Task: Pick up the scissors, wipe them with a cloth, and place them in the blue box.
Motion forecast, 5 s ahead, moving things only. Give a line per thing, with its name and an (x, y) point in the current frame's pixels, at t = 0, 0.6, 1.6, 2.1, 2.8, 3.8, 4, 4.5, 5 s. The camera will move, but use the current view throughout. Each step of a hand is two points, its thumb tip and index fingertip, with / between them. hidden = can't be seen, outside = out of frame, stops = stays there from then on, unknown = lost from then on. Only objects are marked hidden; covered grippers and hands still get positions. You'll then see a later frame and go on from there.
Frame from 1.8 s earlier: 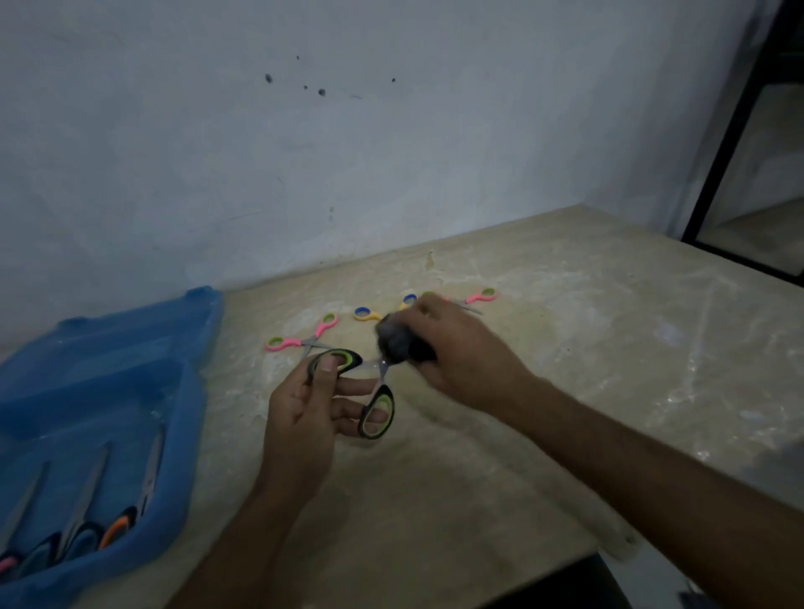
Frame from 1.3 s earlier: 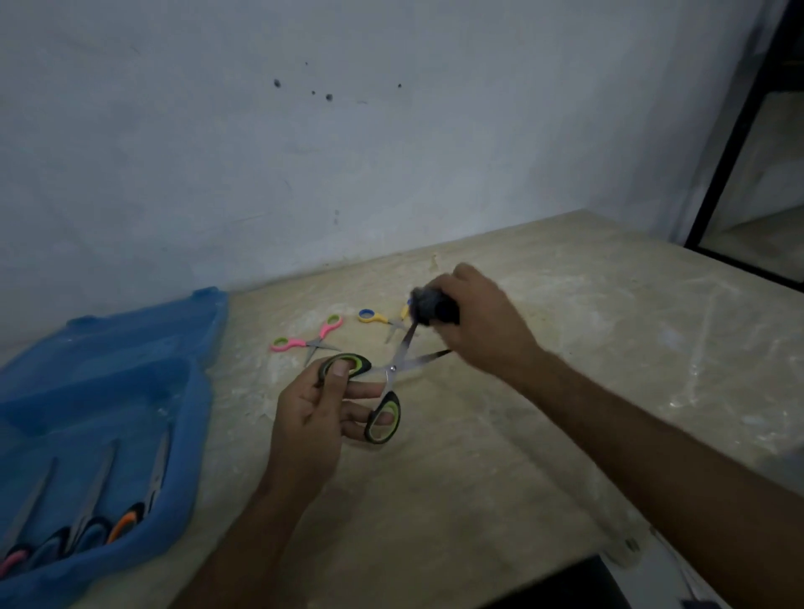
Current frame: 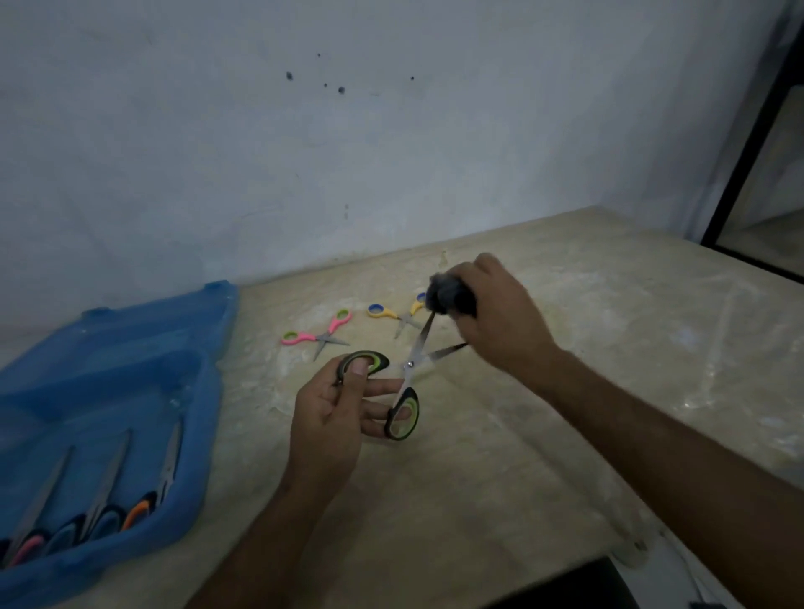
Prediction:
black and green scissors: (402, 370) (400, 367) (403, 329) (383, 346) (370, 367) (378, 360) (383, 360) stops
dark gray cloth: (450, 296) (424, 317) (481, 393) (490, 385) (396, 409) (442, 342) (451, 333) (466, 293) (444, 334)
left hand: (358, 361)/(380, 364) (353, 357)/(375, 359) (402, 386)/(412, 331) (352, 341)/(363, 333) (328, 355)/(359, 352) (323, 348)/(350, 346) (334, 348)/(358, 345) stops
right hand: (453, 308)/(451, 283) (424, 328)/(418, 300) (411, 356)/(427, 365) (453, 372)/(452, 352) (387, 424)/(369, 385) (435, 354)/(431, 331) (445, 341)/(440, 319) (462, 299)/(462, 278) (442, 341)/(438, 317)

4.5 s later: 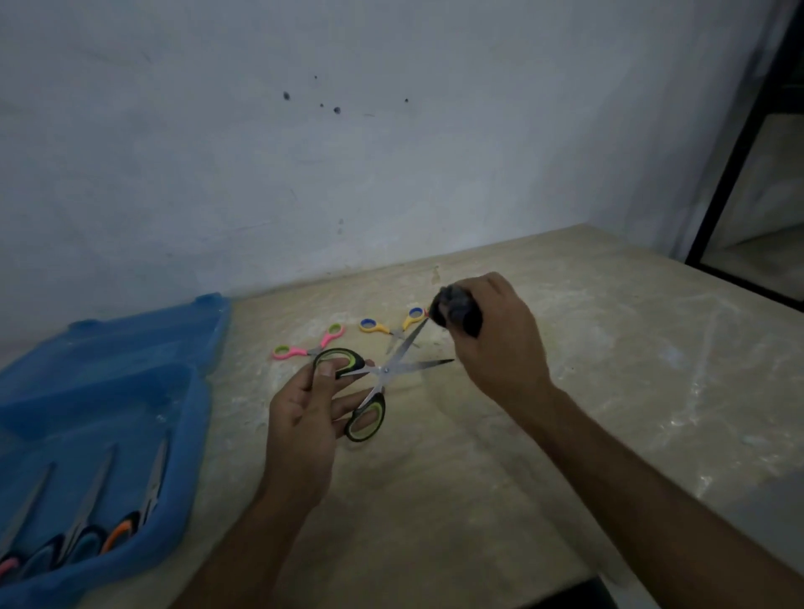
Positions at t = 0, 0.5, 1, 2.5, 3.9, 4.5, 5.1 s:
black and green scissors: (376, 375) (375, 374) (368, 372) (364, 378) (105, 401) outside outside
dark gray cloth: (456, 310) (434, 351) (411, 368) (486, 312) (285, 448) (266, 465) (265, 463)
left hand: (326, 364)/(350, 361) (327, 362)/(351, 358) (318, 361)/(344, 357) (313, 364)/(339, 359) (77, 429)/(80, 406) outside outside
right hand: (453, 316)/(453, 295) (432, 357)/(429, 334) (405, 382)/(400, 351) (477, 317)/(477, 303) (255, 437)/(278, 450) (236, 466)/(255, 476) (235, 461)/(247, 468)

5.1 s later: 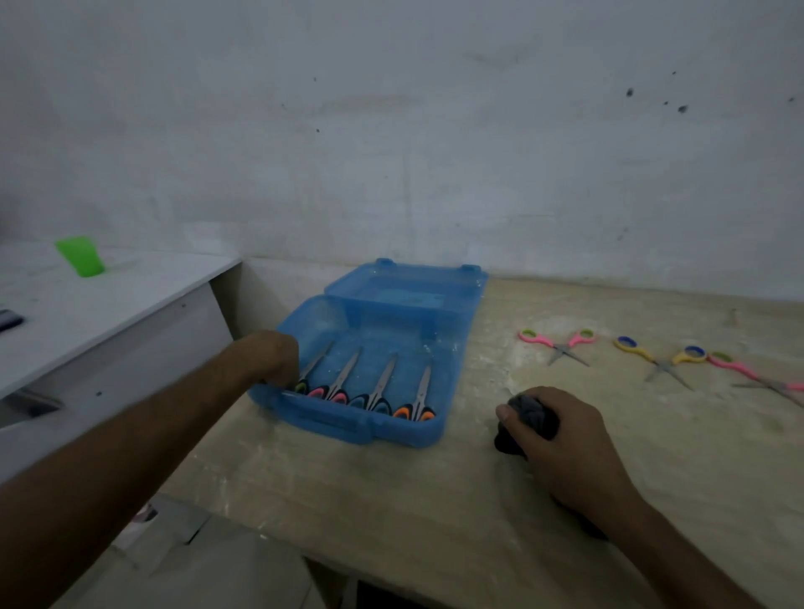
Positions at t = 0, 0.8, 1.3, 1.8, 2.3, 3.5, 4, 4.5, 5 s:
black and green scissors: (306, 373) (387, 352) stops
dark gray cloth: (528, 422) (782, 462) (774, 430) (725, 395) (706, 390) (701, 379) (695, 370) (686, 376) (733, 357)
small pink scissors: (560, 348) (564, 348) (561, 313) (621, 321) (615, 328) (621, 337) (637, 363) (649, 390) (646, 380)
left hand: (289, 381)/(276, 369) (563, 350)/(551, 340) (547, 321)/(546, 319) (604, 337)/(613, 344) (605, 345)/(614, 351) (604, 349)/(617, 358) (619, 367)/(626, 381) (632, 382)/(637, 400) (628, 384)/(630, 401)
right hand: (503, 407)/(511, 418) (745, 435)/(756, 406) (775, 377)/(758, 361) (718, 345)/(692, 344) (686, 349)/(670, 353) (674, 367)/(669, 346) (669, 368)/(669, 349) (658, 377)/(681, 381) (710, 351)/(735, 363)

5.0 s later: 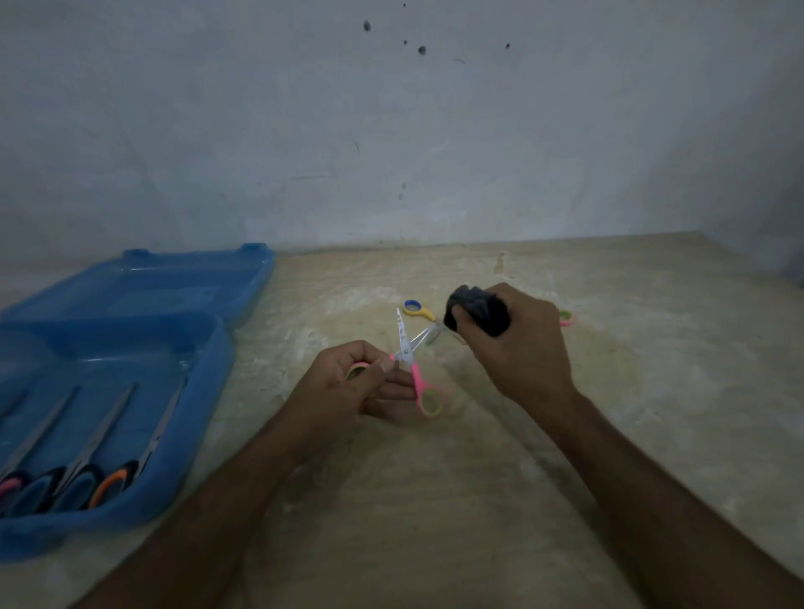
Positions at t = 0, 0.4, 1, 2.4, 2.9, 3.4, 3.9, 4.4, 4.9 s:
dark gray cloth: (477, 311) (476, 318) (434, 358) (466, 340) (438, 359) (461, 361) (432, 370) (435, 377) (458, 348)
small pink scissors: (407, 354) (409, 353) (416, 383) (419, 373) (421, 387) (389, 324) (381, 332) (379, 322) (401, 299)
left hand: (392, 361)/(398, 378) (393, 359)/(399, 376) (402, 376)/(407, 389) (409, 375)/(415, 387) (405, 377)/(413, 388) (370, 334)/(382, 338) (366, 332)/(379, 355) (374, 335)/(417, 338) (365, 329)/(387, 328)
right hand: (459, 310)/(481, 317) (456, 314)/(476, 318) (420, 366)/(428, 356) (445, 348)/(455, 340) (422, 368)/(429, 360) (423, 359)/(460, 374) (396, 349)/(416, 379) (385, 377)/(388, 367) (422, 349)/(452, 351)

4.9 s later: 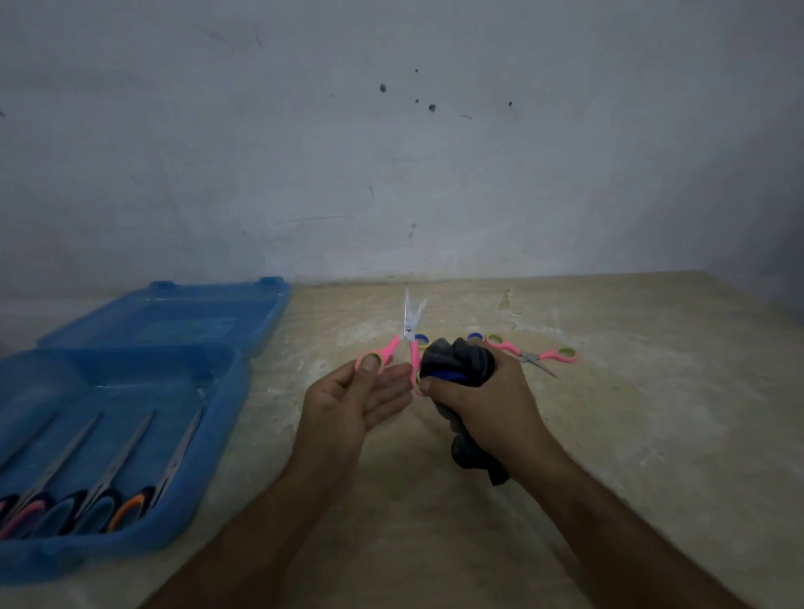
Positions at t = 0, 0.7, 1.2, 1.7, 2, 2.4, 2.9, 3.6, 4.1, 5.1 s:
dark gray cloth: (461, 383) (449, 365) (495, 336) (478, 352) (477, 355) (467, 361) (427, 385) (461, 365) (439, 381) (445, 379)
small pink scissors: (408, 334) (409, 357) (406, 359) (418, 365) (416, 365) (410, 362) (402, 371) (412, 371) (411, 386) (416, 386)
left hand: (373, 362)/(394, 362) (364, 360)/(387, 369) (360, 361)/(384, 368) (369, 363)/(390, 373) (366, 361)/(386, 373) (362, 360)/(383, 372) (362, 361)/(385, 372) (365, 363)/(389, 373) (372, 368)/(393, 381) (377, 368)/(393, 383)
right hand: (427, 383)/(456, 386) (431, 364)/(430, 343) (480, 342)/(492, 313) (464, 353)/(458, 333) (462, 359)/(457, 330) (451, 364)/(445, 334) (412, 393)/(406, 359) (447, 368)/(443, 342) (422, 385)/(425, 368) (429, 379)/(432, 359)

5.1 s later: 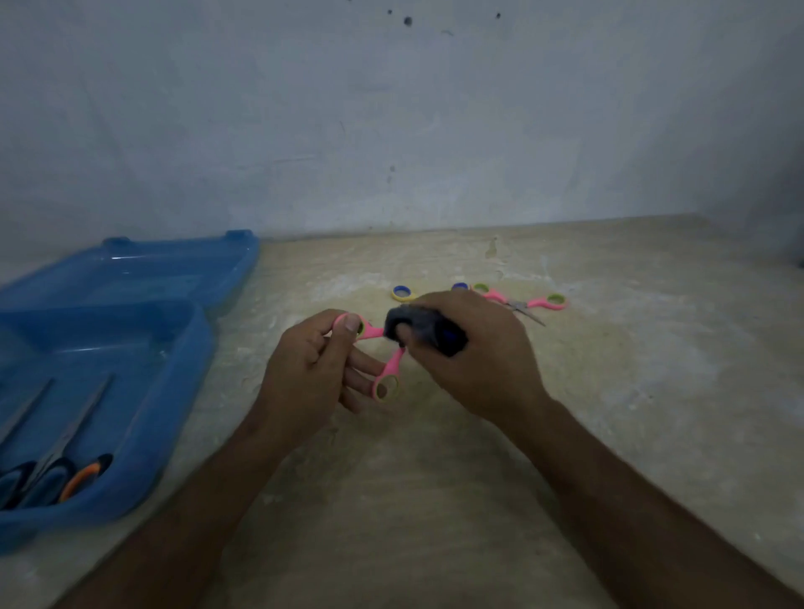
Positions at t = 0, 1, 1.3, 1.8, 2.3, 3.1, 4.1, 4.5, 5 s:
dark gray cloth: (427, 329) (466, 303) (418, 339) (426, 344) (392, 359) (316, 443) (571, 366) (575, 348) (500, 331)
small pink scissors: (396, 338) (369, 297) (364, 284) (363, 271) (251, 261) (119, 398) (127, 394) stops
yellow and blue scissors: (425, 300) (425, 300) (425, 300) (425, 300) (425, 300) (425, 300) (431, 310) (412, 263) (414, 270)
left hand: (352, 320)/(371, 336) (315, 302)/(341, 310) (309, 297)/(339, 298) (349, 315)/(377, 316) (210, 259)/(227, 260) (159, 361)/(134, 377) (403, 303)/(423, 286) (396, 262)/(401, 272) (386, 277)/(409, 305)
right hand: (410, 329)/(412, 308) (451, 301)/(454, 285) (386, 338)/(402, 322) (388, 328)/(400, 336) (353, 343)/(371, 352) (271, 452)/(280, 438) (531, 351)/(542, 351) (534, 334)/(542, 330) (452, 315)/(494, 320)

